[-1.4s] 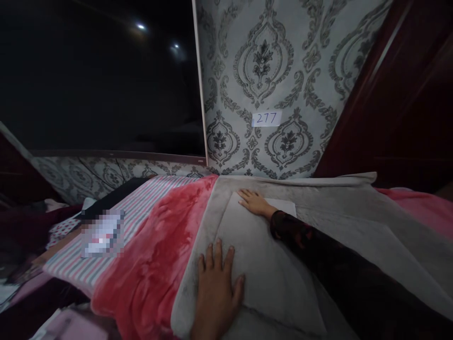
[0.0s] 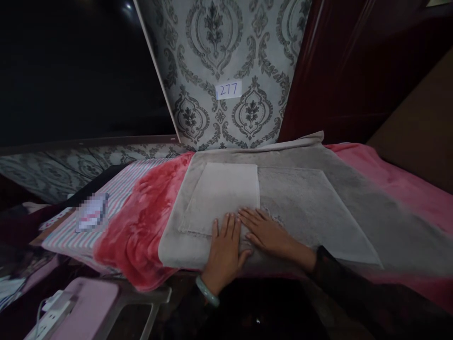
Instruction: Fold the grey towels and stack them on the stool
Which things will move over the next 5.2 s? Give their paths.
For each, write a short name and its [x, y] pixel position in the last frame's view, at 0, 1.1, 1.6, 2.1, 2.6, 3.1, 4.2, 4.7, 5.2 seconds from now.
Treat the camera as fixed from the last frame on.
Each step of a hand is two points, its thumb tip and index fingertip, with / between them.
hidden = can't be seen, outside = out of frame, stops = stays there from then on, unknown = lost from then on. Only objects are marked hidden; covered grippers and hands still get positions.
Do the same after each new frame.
left hand: [246, 245]/[240, 218] [208, 211]/[212, 196] [226, 209]/[234, 197] [247, 188]/[251, 178] [258, 173]/[257, 166] [228, 188]/[232, 178] [214, 207]/[216, 191] [217, 227]/[216, 209] [228, 245]/[231, 223]
right hand: [245, 235]/[235, 218] [231, 250]/[224, 225] [227, 245]/[219, 223] [228, 249]/[219, 221] [227, 246]/[219, 220] [228, 251]/[218, 223] [228, 249]/[219, 225] [232, 235]/[223, 221] [233, 190]/[229, 180]

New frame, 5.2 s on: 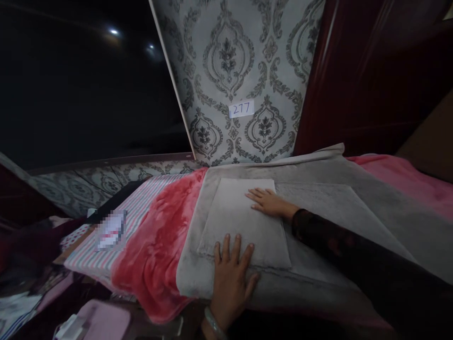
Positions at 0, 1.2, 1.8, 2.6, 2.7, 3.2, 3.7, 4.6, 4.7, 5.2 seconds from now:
small grey towel: [289, 227] [289, 227] [289, 227] [281, 220] [282, 221] [258, 224] [260, 222] [254, 223] [254, 224] [251, 227]
left hand: [252, 272]/[254, 246] [228, 259]/[232, 239] [230, 251]/[232, 233] [246, 224]/[252, 214] [245, 223]/[250, 215] [235, 214]/[240, 213] [243, 213]/[246, 203] [229, 212]/[229, 201] [233, 203]/[232, 195] [232, 199]/[233, 192]
right hand: [252, 207]/[246, 196] [227, 188]/[224, 181] [366, 206]/[364, 194] [367, 204]/[350, 203] [340, 191]/[323, 181] [258, 204]/[252, 199] [299, 206]/[293, 203] stops

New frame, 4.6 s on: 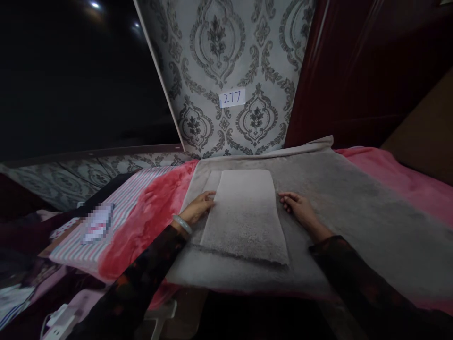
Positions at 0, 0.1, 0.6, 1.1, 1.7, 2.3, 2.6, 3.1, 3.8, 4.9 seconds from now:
left hand: [216, 204]/[216, 194] [220, 196]/[220, 187] [220, 192]/[222, 184] [225, 182]/[225, 177] [231, 172]/[234, 173] [229, 170]/[228, 170] [229, 171]/[230, 169] [215, 200]/[215, 193] [211, 219]/[213, 210] [241, 241]/[239, 219]
right hand: [282, 198]/[278, 196] [282, 198]/[278, 196] [280, 197]/[276, 195] [281, 197]/[276, 195] [281, 195]/[275, 194] [280, 195]/[274, 195] [280, 194]/[275, 194] [282, 197]/[277, 196] [281, 192]/[276, 193] [245, 179]/[243, 169]

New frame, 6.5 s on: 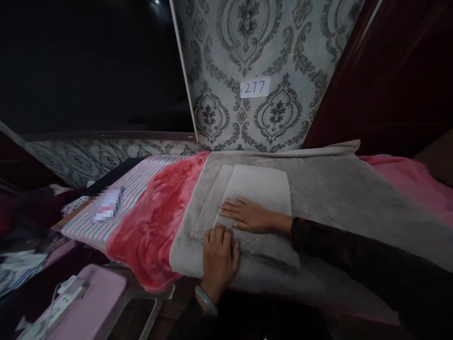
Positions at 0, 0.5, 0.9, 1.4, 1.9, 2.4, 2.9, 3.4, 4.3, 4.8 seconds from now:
small grey towel: [249, 210] [249, 210] [249, 210] [249, 210] [249, 205] [247, 215] [234, 241] [231, 243] [262, 216] [264, 216]
left hand: [233, 243]/[234, 233] [237, 244]/[239, 232] [263, 266]/[269, 244] [257, 263]/[265, 242] [259, 254]/[260, 228] [228, 255]/[253, 237] [191, 277]/[210, 256] [193, 273]/[196, 271] [229, 186]/[225, 187] [228, 183]/[221, 190]
right hand: [231, 227]/[219, 214] [255, 212]/[245, 197] [268, 228]/[256, 213] [298, 243]/[272, 222] [278, 253]/[262, 230] [281, 263]/[262, 245] [271, 192]/[266, 186] [255, 194]/[253, 189] [325, 223]/[316, 215] [327, 214]/[324, 218]

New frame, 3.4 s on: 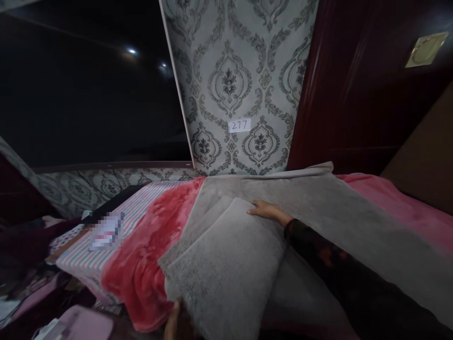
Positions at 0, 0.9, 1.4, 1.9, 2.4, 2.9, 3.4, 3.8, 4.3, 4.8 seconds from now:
small grey towel: [228, 264] [256, 234] [258, 235] [259, 240] [260, 237] [253, 232] stops
left hand: [190, 295]/[193, 296] [223, 206]/[220, 208] [223, 204]/[217, 211] [224, 206]/[229, 196] [232, 200]/[231, 198] [228, 197]/[221, 200] [227, 198]/[223, 202] [226, 204]/[220, 209] [220, 208]/[216, 212] [221, 211]/[216, 217]
right hand: [248, 213]/[247, 209] [311, 237]/[303, 230] [311, 228]/[310, 232] [308, 231]/[303, 225] [310, 231]/[307, 227] [307, 223]/[311, 228] [310, 225]/[309, 227] [313, 271]/[310, 244] [316, 269]/[310, 245] [314, 262]/[307, 243]

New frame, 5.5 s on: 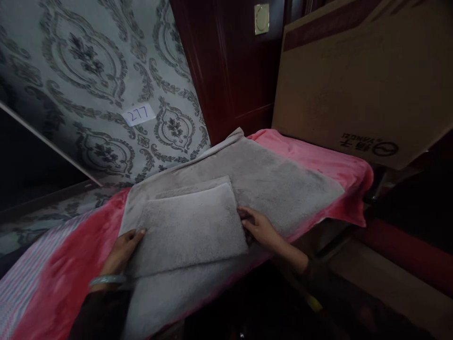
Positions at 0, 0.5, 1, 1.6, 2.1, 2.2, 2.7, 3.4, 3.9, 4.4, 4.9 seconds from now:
small grey towel: [191, 227] [190, 228] [191, 228] [193, 226] [197, 232] [194, 228] [193, 228] [196, 226] [201, 225] stops
left hand: [145, 229]/[143, 235] [144, 225]/[142, 226] [151, 220]/[144, 222] [153, 218]/[151, 217] [152, 216]/[150, 221] [154, 216]/[150, 219] [154, 216]/[150, 217] [165, 201]/[163, 194] [222, 189]/[224, 188] [225, 189]/[225, 182] [227, 190]/[225, 183]
right hand: [241, 223]/[234, 210] [238, 219]/[232, 205] [234, 219]/[227, 212] [236, 223]/[227, 206] [229, 224]/[222, 211] [226, 222]/[220, 210] [233, 221]/[222, 205] [231, 221]/[221, 205] [232, 221]/[223, 207] [238, 219]/[227, 214] [242, 233]/[242, 212]

